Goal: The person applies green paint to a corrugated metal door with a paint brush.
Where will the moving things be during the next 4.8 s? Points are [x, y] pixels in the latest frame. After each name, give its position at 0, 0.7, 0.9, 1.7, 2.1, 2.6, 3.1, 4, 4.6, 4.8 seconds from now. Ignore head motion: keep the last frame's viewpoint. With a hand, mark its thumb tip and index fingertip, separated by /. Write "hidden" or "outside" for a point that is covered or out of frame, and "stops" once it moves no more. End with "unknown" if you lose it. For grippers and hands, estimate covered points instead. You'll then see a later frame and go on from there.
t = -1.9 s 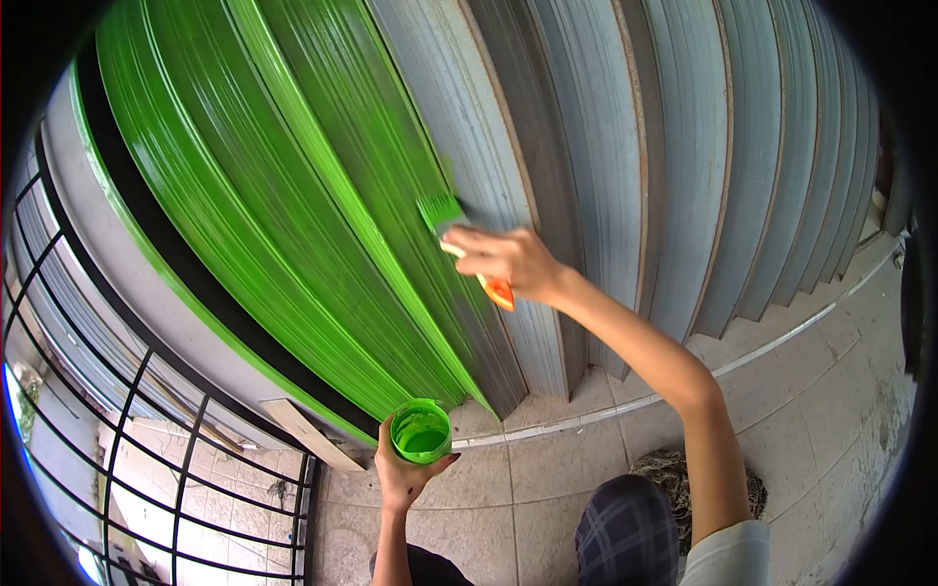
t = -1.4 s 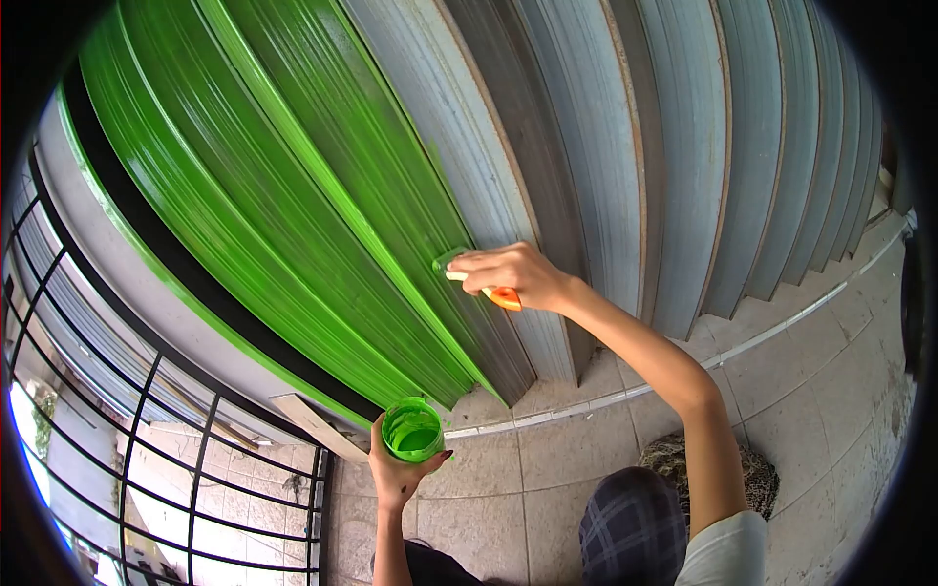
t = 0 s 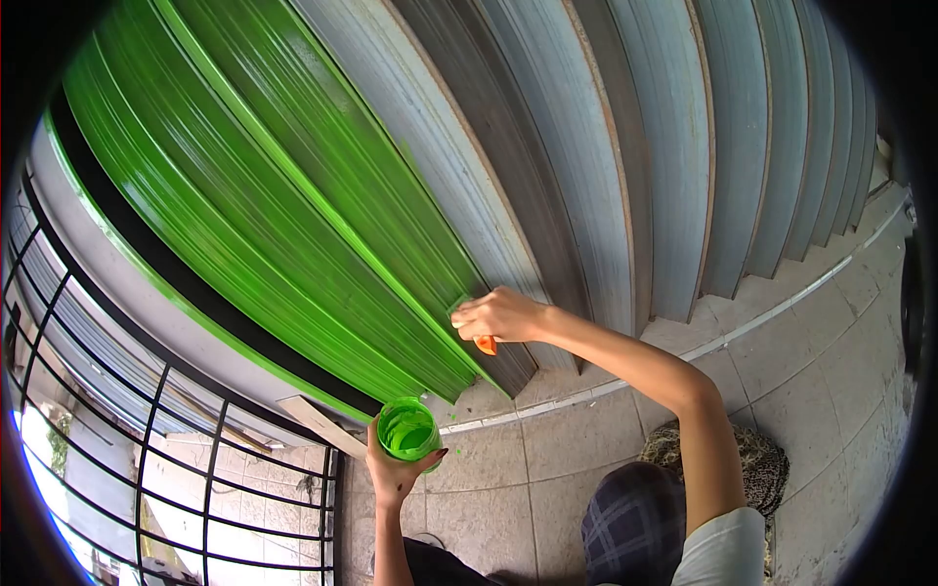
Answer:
paint brush with orange-tipped handle: [472, 322] [476, 336] [440, 288] [462, 318] [516, 402] [446, 338] [433, 435] [418, 402] [451, 391] [461, 395]
right hand: [471, 336]/[474, 334] [482, 345]/[482, 346] [446, 302]/[445, 306] [466, 335]/[470, 337] [519, 412]/[520, 413] [446, 352]/[444, 349] [440, 438]/[421, 439] [409, 423]/[405, 409] [444, 391]/[445, 387] [461, 388]/[457, 393]

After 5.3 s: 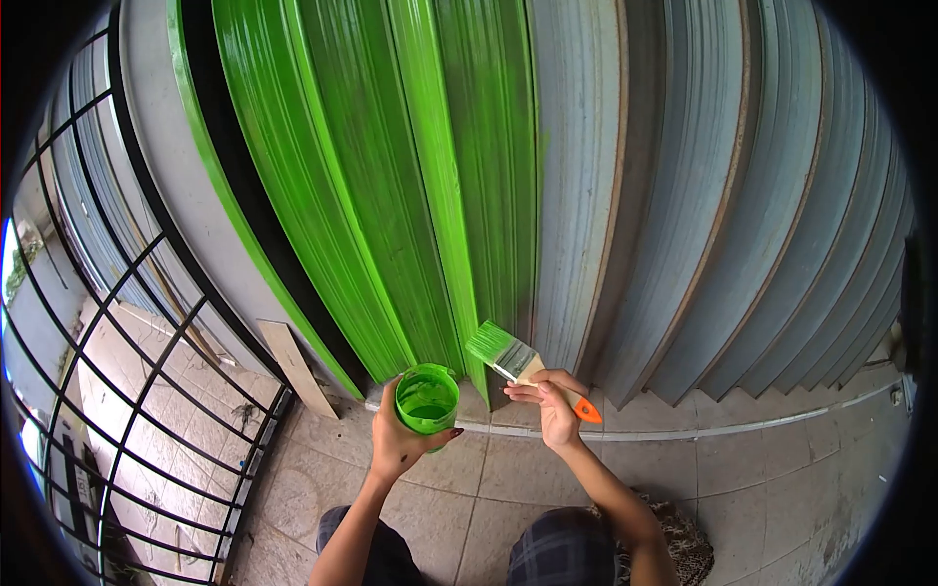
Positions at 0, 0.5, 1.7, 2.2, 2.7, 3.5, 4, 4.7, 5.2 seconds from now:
paint brush with orange-tipped handle: [531, 371] [518, 423] [503, 409] [507, 363] [502, 387] [506, 399] [504, 430] [508, 431] [504, 420]
plastic cup of green paint: [427, 401] [378, 425] [427, 488] [436, 489] [439, 492] stops
left hand: [456, 431]/[410, 377] [404, 461]/[363, 397] [447, 513]/[420, 466] [458, 515]/[432, 468] [460, 519]/[437, 470] [461, 522]/[438, 472] stops
right hand: [542, 383]/[528, 376] [516, 425]/[510, 424] [503, 414]/[497, 412] [506, 372]/[500, 367] [498, 387]/[492, 384] [504, 401]/[498, 398] [502, 430]/[498, 430] [505, 431]/[501, 430] [500, 418]/[495, 418]

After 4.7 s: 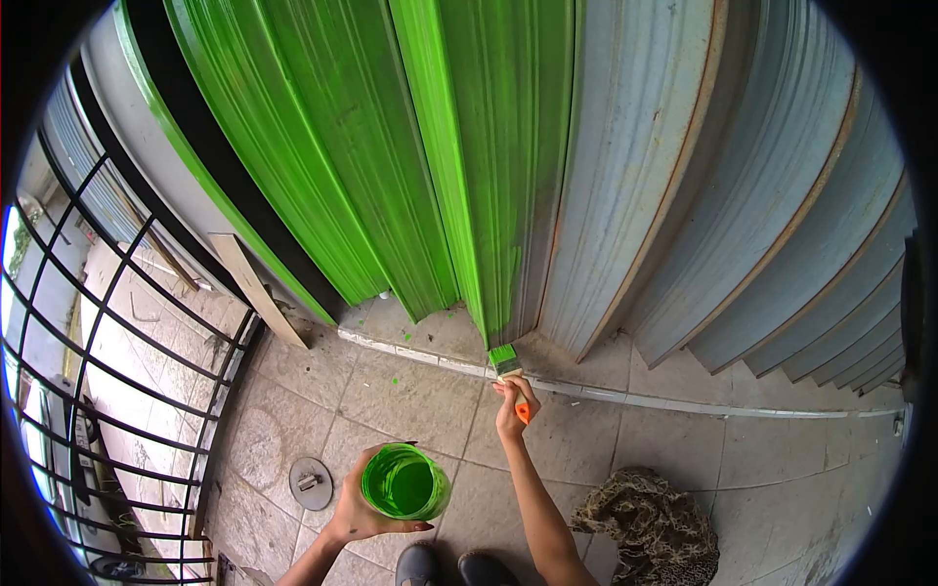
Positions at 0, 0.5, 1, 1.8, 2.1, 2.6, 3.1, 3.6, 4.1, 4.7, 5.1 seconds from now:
paint brush with orange-tipped handle: [513, 381] [508, 367] [511, 367] [513, 365] [510, 373] [515, 381] [517, 378] [512, 365] [515, 350] [557, 283] [535, 366]
right hand: [509, 381]/[503, 379] [504, 363]/[496, 363] [511, 372]/[503, 365] [511, 370]/[504, 366] [508, 371]/[501, 369] [513, 383]/[506, 380] [515, 379]/[507, 376] [510, 361]/[503, 358] [516, 357]/[509, 351] [561, 294]/[546, 287] [536, 362]/[529, 361]

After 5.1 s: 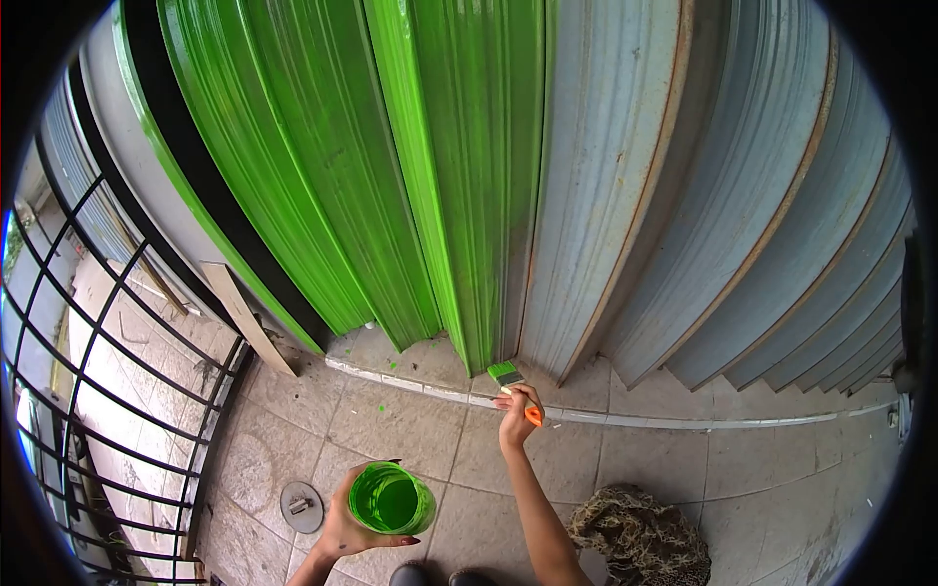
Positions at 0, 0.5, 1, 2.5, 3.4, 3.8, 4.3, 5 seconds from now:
paint brush with orange-tipped handle: [516, 391] [521, 326] [546, 285] [492, 481] [429, 482] [454, 472] [435, 513] [446, 502]
plastic cup of green paint: [391, 500] [395, 503] [395, 500] [405, 472] [384, 461] [386, 466] [401, 472] [408, 470]
left hand: [417, 543]/[387, 466] [421, 544]/[391, 466] [422, 541]/[392, 463] [423, 498]/[396, 436] [402, 479]/[395, 440] [412, 483]/[388, 437] [417, 496]/[391, 437] [426, 502]/[392, 435]
right hand: [516, 387]/[510, 386] [525, 334]/[514, 330] [550, 286]/[534, 279] [496, 502]/[504, 478] [410, 490]/[418, 471] [456, 474]/[454, 465] [450, 521]/[423, 517] [464, 517]/[433, 515]

